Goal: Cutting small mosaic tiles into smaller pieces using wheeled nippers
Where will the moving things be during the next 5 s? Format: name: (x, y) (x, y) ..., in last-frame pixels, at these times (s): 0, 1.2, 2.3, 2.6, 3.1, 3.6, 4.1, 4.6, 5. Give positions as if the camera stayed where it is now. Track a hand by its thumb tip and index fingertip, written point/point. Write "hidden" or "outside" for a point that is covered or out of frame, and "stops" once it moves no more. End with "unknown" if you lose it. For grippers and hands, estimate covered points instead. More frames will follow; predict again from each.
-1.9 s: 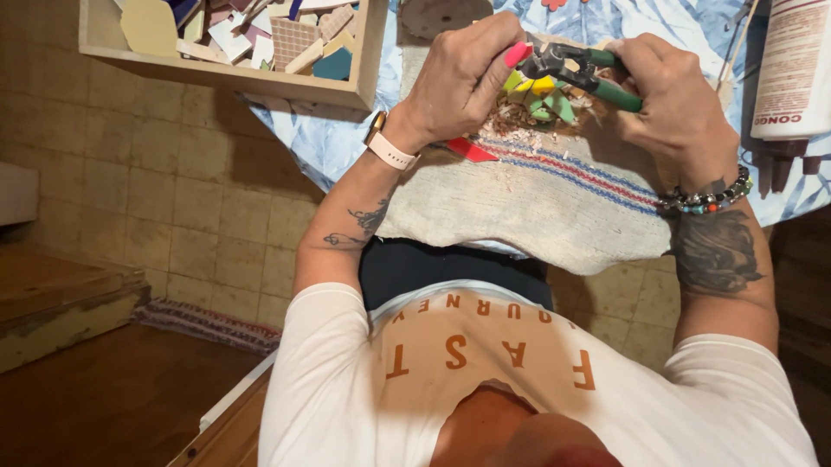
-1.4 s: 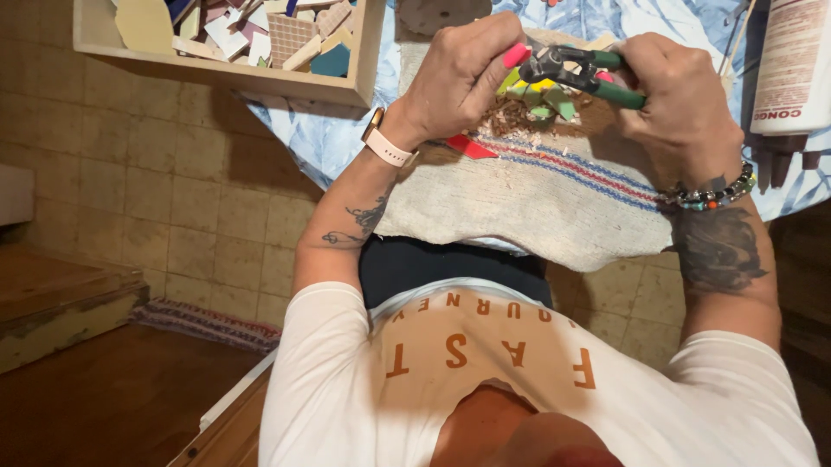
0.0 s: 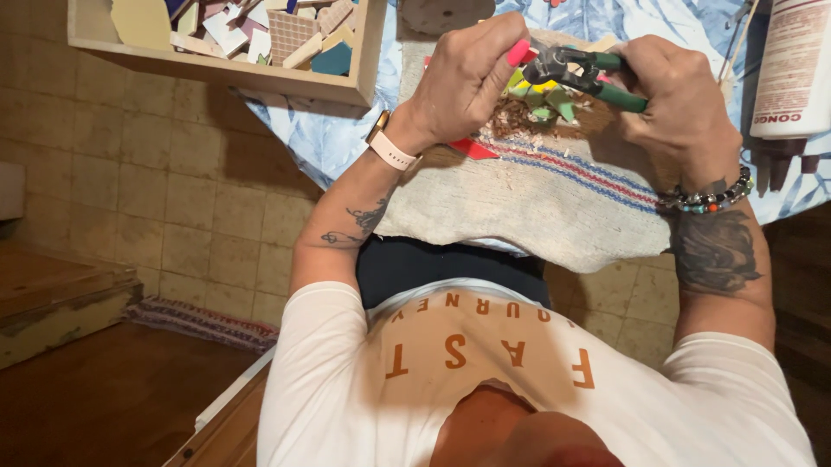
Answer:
right hand: (621, 84)/(618, 73) (610, 91)/(609, 77) (603, 92)/(610, 63) (610, 84)/(613, 53) (610, 93)/(613, 62) (616, 87)/(614, 73) (608, 94)/(609, 51) (626, 96)/(616, 78) (618, 104)/(608, 55)

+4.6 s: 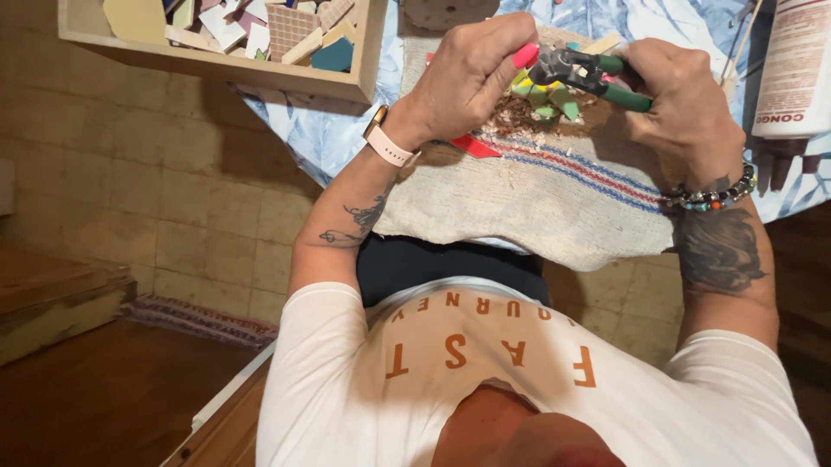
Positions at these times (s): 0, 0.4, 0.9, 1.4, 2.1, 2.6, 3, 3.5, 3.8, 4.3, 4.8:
left hand: (529, 50)/(516, 65) (525, 58)/(508, 65) (529, 45)/(522, 56) (532, 45)/(528, 58) (529, 48)/(518, 57) (534, 45)/(526, 53) stops
right hand: (627, 94)/(617, 76) (618, 102)/(609, 53) (606, 95)/(612, 70) (612, 96)/(614, 63) (612, 97)/(612, 42) (608, 93)/(618, 67) (620, 90)/(621, 69) (606, 83)/(617, 49) (611, 91)/(616, 40) (622, 89)/(615, 44) (610, 83)/(618, 60)

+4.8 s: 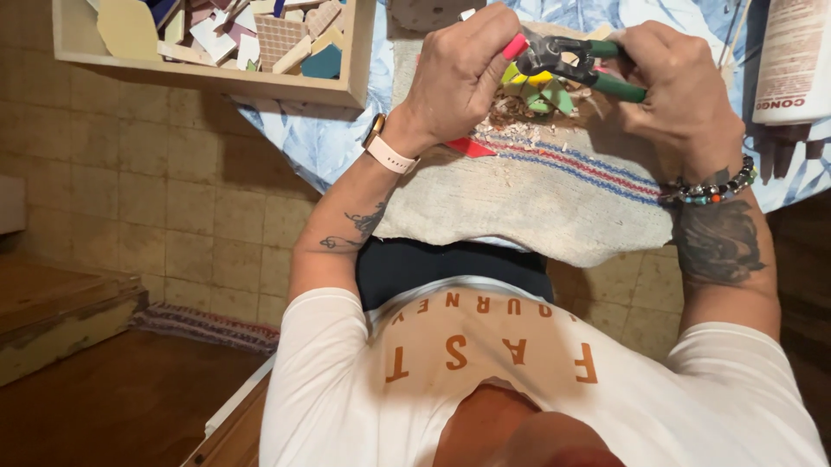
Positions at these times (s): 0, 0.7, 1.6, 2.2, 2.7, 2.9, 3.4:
green-handled wheeled nippers: (578, 61) (579, 64) (581, 62) (583, 63) (580, 63) (583, 66) (605, 35)
right hand: (602, 76)/(610, 52) (614, 78)/(613, 58) (619, 81)/(608, 42) (614, 74)/(614, 65) (604, 82)/(606, 41) (620, 84)/(611, 55) (626, 68)/(627, 44)

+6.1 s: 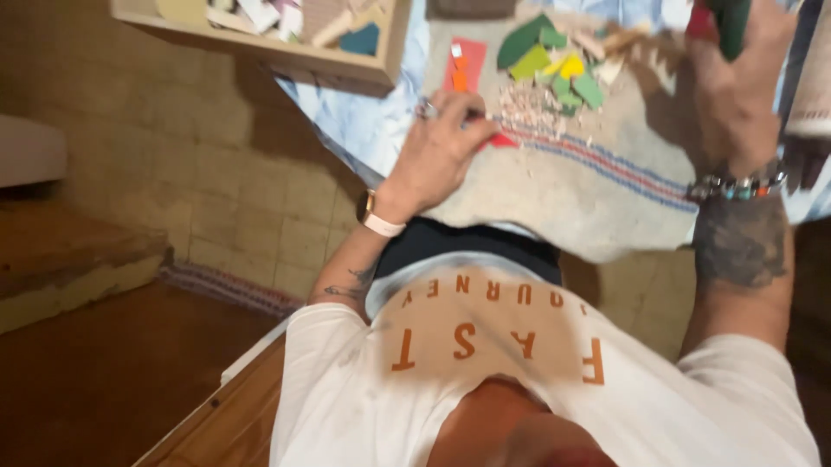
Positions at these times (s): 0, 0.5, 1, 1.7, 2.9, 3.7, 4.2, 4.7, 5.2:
green-handled wheeled nippers: (731, 21) (753, 7) (632, 92) (593, 110) (594, 115) (630, 95) (625, 111) (598, 124) (613, 116)
red tile shard with pale back: (500, 139) (501, 138) (497, 99) (500, 101) (506, 104) (512, 127) hidden hidden hidden
left hand: (480, 133)/(491, 123) (493, 125)/(516, 109) (499, 100)/(489, 83) (499, 106)/(490, 96) (498, 99)/(531, 80) (484, 114)/(529, 96) (554, 120)/(551, 82) (554, 126)/(563, 107) (559, 121)/(567, 107)
right hand: (695, 21)/outside (703, 48)/(706, 42) (644, 135)/(654, 106) (624, 153)/(634, 127) (634, 151)/(639, 144) (647, 135)/(664, 129) (557, 136)/(593, 107) (595, 137)/(611, 105) (588, 128)/(613, 98)

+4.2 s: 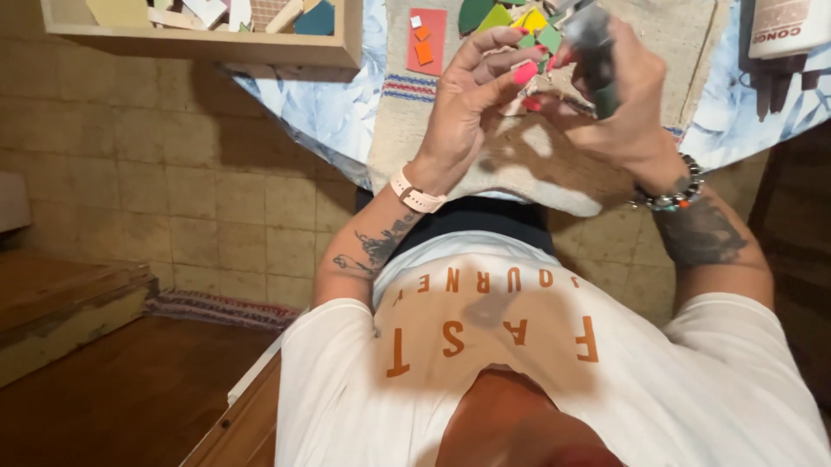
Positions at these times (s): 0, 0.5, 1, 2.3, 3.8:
green-handled wheeled nippers: (595, 58) (569, 77) (583, 66) outside (562, 13)
small red tile piece: (541, 67) (543, 75) (545, 82) outside outside
left hand: (525, 79)/(516, 41) (526, 87)/(532, 66) (530, 80)/(536, 65) outside outside/(489, 18)
right hand: (530, 95)/(562, 59) (568, 91)/(579, 56) (560, 83)/(581, 47) (609, 16)/(605, 2) (586, 44)/(591, 29)

